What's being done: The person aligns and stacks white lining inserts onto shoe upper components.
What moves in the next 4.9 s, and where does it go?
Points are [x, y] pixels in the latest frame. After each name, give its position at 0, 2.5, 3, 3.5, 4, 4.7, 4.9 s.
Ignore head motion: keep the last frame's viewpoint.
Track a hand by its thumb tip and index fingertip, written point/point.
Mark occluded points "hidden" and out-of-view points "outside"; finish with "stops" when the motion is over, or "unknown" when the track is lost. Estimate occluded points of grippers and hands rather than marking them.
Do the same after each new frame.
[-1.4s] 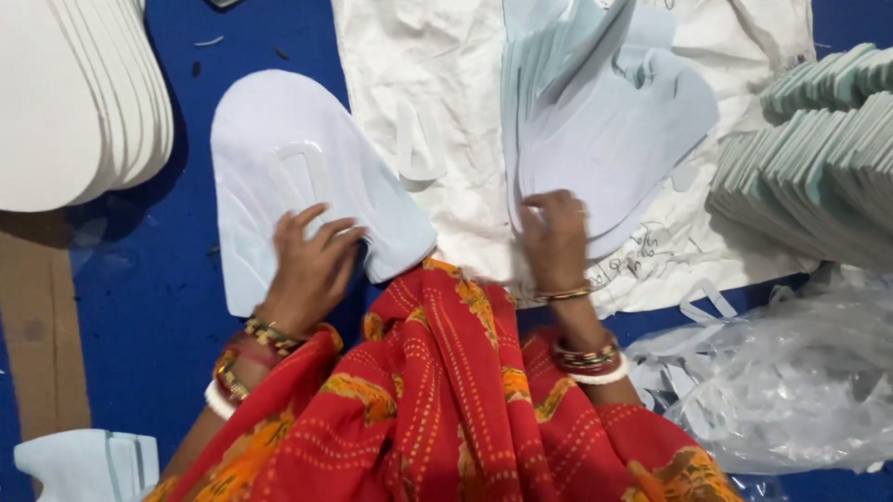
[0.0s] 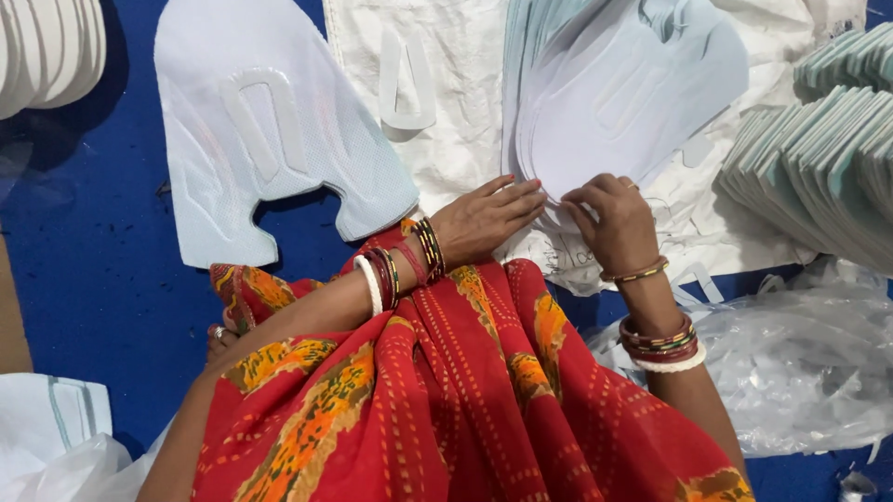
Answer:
white and pale blue shoe upper: [628, 100] outside [391, 20] [256, 91] [290, 95] [301, 105] [301, 105]
left hand: [512, 227]/[542, 203] [464, 161]/outside [120, 200]/[154, 127] [17, 138]/[15, 19] [160, 164]/[129, 107] [194, 204]/[176, 187] [176, 205]/[160, 183]
right hand: [568, 204]/[570, 199] outside outside [321, 119]/[272, 117] [357, 124]/[353, 63] [402, 109]/[414, 107] [433, 104]/[455, 106]

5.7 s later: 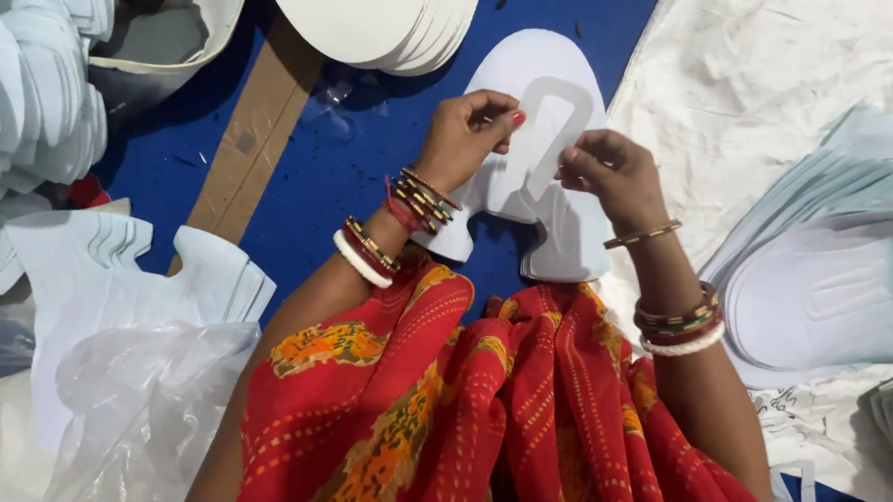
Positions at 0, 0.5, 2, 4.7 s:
white U-shaped lining insert: [554, 128] [535, 145] [505, 119] [505, 119]
left hand: [522, 115]/[521, 107] [517, 131]/[517, 109] [594, 222]/[622, 212] unknown
right hand: [569, 150]/[574, 141] [551, 154]/[568, 137] [802, 313]/[807, 312] unknown

